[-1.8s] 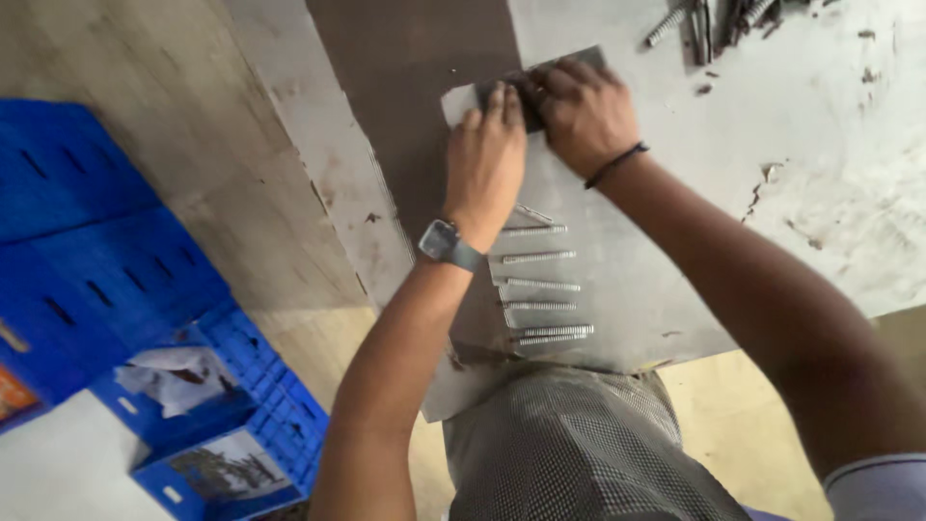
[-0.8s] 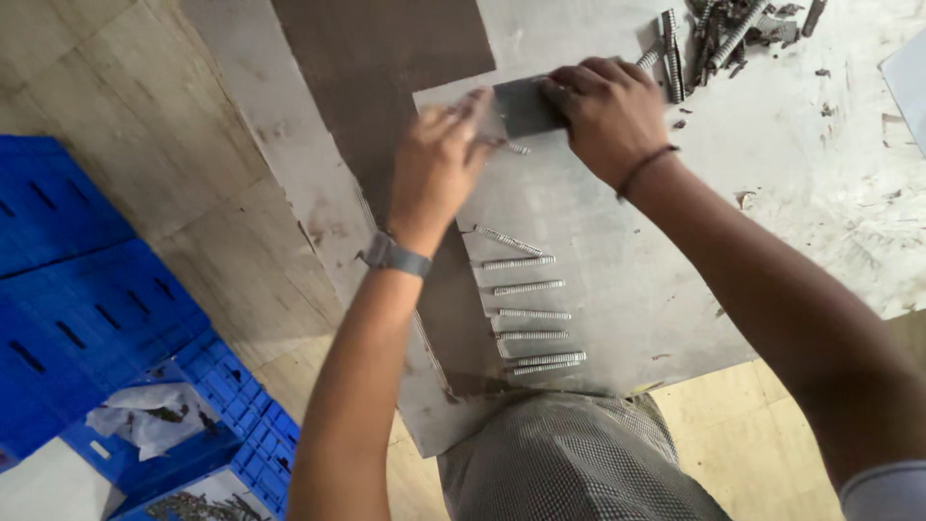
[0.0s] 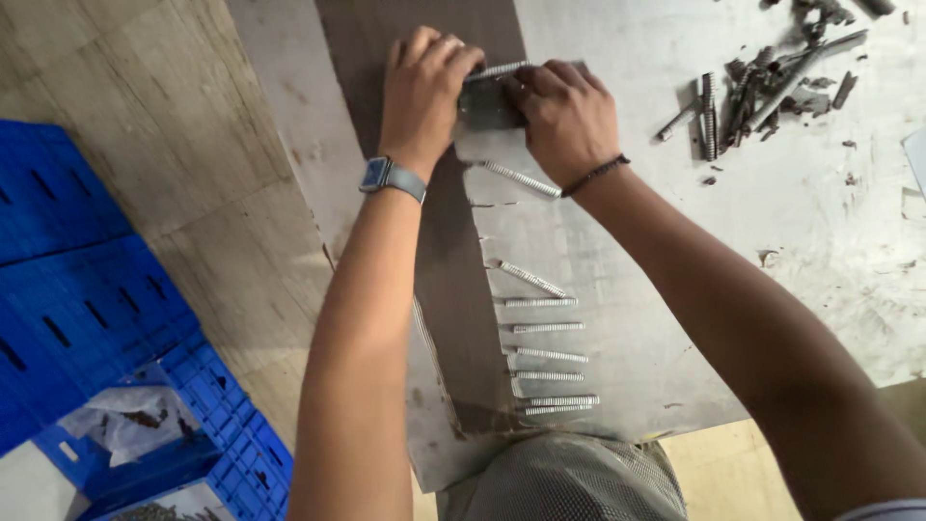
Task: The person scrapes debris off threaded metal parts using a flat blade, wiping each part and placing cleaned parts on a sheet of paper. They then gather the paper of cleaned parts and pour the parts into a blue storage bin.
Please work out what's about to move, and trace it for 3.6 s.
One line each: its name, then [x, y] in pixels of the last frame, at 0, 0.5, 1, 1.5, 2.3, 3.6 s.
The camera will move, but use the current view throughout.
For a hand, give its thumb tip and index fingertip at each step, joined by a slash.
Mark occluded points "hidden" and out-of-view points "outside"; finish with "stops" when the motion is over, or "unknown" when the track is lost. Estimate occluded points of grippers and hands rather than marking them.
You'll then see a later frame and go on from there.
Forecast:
flat dark scraper blade: [509, 100] [521, 101] [503, 76] [562, 64] [484, 11] outside
striped rolled stick: [496, 69] [505, 101] [513, 132] stops
striped rolled stick: hidden hidden [485, 25] [487, 43] [490, 72] [490, 72]
striped rolled stick: hidden hidden hidden hidden outside [487, 44]
left hand: [465, 84]/[475, 58] [495, 140]/[495, 97] [452, 86]/[455, 30] [507, 107]/[504, 44] [432, 2]/outside outside
right hand: [538, 117]/[512, 92] [529, 111]/[515, 87] [518, 71]/[496, 45] [579, 67]/[560, 47] [509, 21]/[489, 2] outside

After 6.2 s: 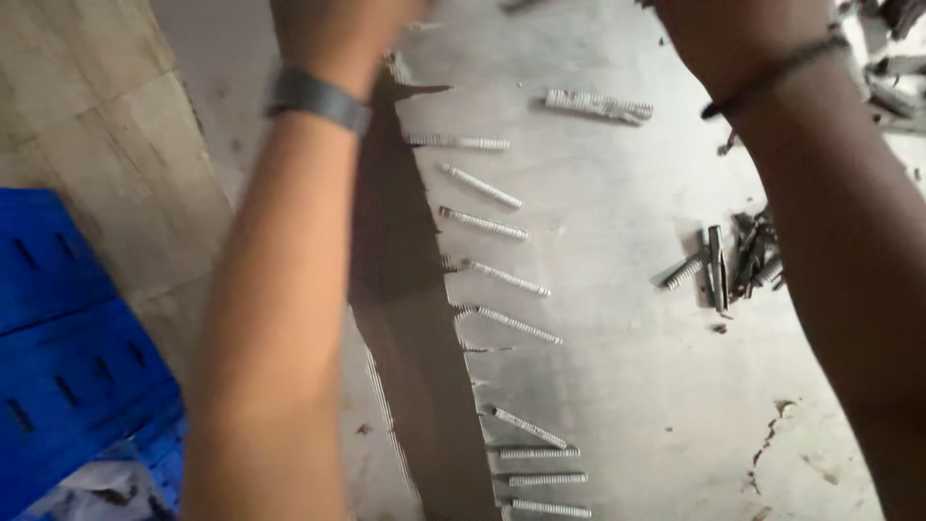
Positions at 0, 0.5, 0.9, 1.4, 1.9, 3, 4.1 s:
flat dark scraper blade: hidden hidden hidden [678, 236] [500, 59] hidden outside

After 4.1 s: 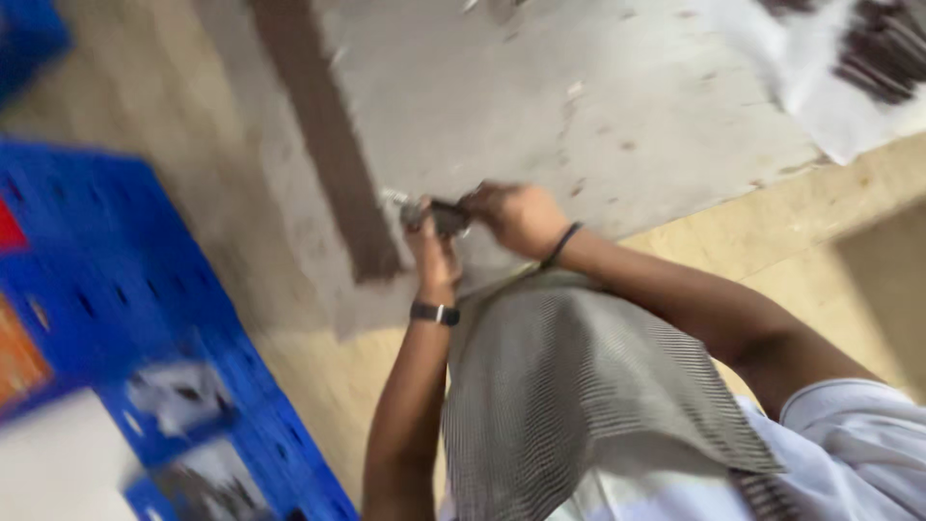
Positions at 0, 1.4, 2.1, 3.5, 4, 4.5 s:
flat dark scraper blade: [451, 217] [751, 174] [521, 157] [407, 79] [460, 68] [518, 57]
right hand: [479, 213]/[465, 200] [765, 186]/[765, 175] [522, 155]/[526, 136] [377, 102]/[372, 84] unknown

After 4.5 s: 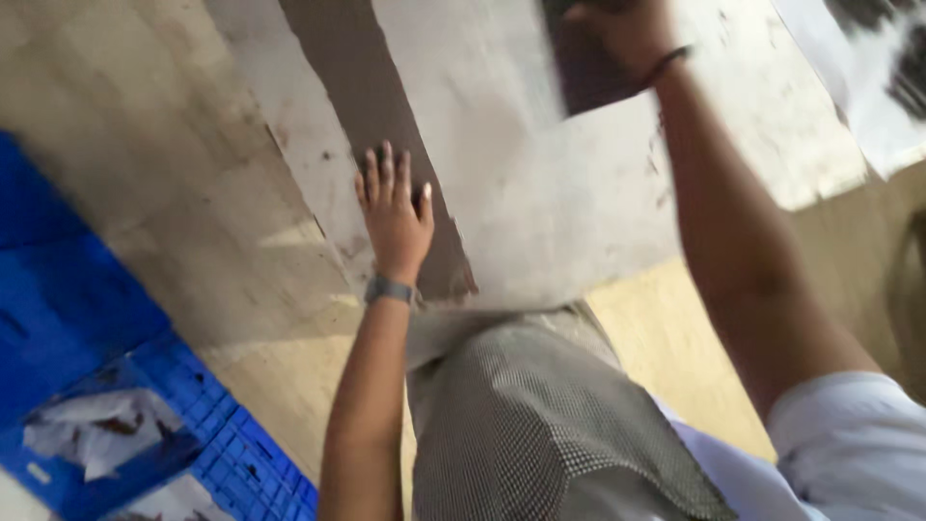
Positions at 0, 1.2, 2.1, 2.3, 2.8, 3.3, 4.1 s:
flat dark scraper blade: [593, 58] [509, 266] [457, 256] [455, 259] [500, 260] [463, 255] [446, 242]
striped rolled stick: hidden hidden [437, 241] [436, 242] [446, 257] [444, 261] [441, 268]
left hand: [427, 186]/[405, 152] [451, 305]/[427, 255] [433, 280]/[434, 250] [416, 277]/[420, 246] [434, 257]/[431, 238] [440, 284]/[441, 251] [418, 209]/[418, 198]
right hand: [565, 16]/outside [527, 280]/[502, 262] [461, 279]/[447, 255] [466, 269]/[451, 246] [527, 271]/[505, 248] [470, 270]/[453, 246] [467, 252]/[449, 230]

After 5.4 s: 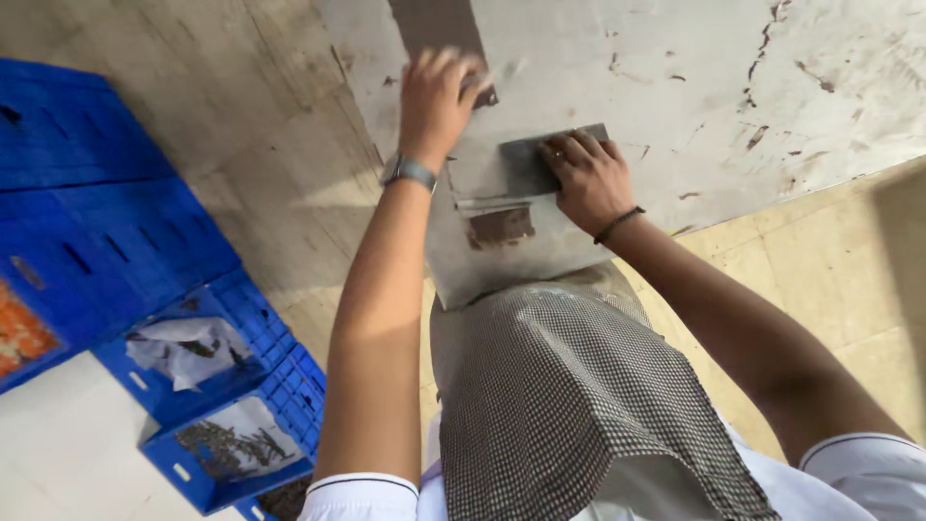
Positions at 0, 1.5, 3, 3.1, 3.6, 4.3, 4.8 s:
flat dark scraper blade: [547, 161] [542, 117] [511, 61] [488, 66] [467, 46] [499, 27] outside
left hand: [494, 72]/[482, 59] [538, 68]/[498, 1] [488, 129]/[482, 67] [464, 108]/[461, 68] [421, 65]/[425, 14] [470, 77]/[462, 15] [404, 35]/outside
right hand: [567, 177]/[542, 147] [561, 124]/[538, 101] [513, 72]/[498, 53] [493, 82]/[478, 60] [481, 45]/[457, 25] [506, 39]/[487, 19] [453, 6]/outside

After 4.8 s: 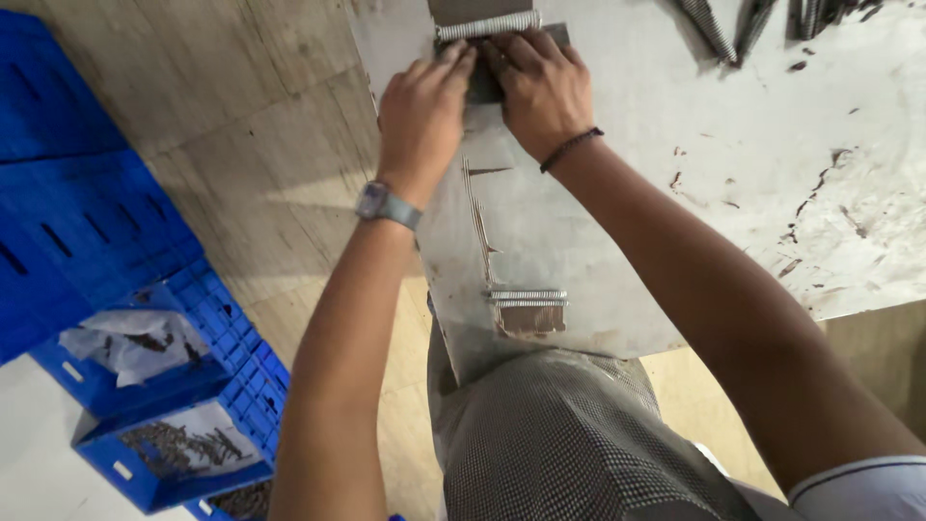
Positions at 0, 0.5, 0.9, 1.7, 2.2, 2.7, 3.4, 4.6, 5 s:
flat dark scraper blade: [499, 64] [560, 90] [512, 62] [569, 54] [503, 12] outside outside outside outside
striped rolled stick: [488, 25] hidden hidden hidden outside stops
striped rolled stick: hidden hidden [499, 29] [500, 20] [501, 38] [502, 55] stops
striped rolled stick: hidden hidden hidden hidden outside outside hidden [510, 36] [510, 36]
left hand: [451, 96]/[468, 50] [568, 71]/[531, 6] [477, 89]/[482, 51] [491, 17]/outside [461, 33]/outside outside outside outside outside
right hand: [512, 78]/[491, 49] [588, 107]/[572, 82] [517, 73]/[501, 48] [593, 54]/[573, 33] [508, 21]/outside outside outside outside outside

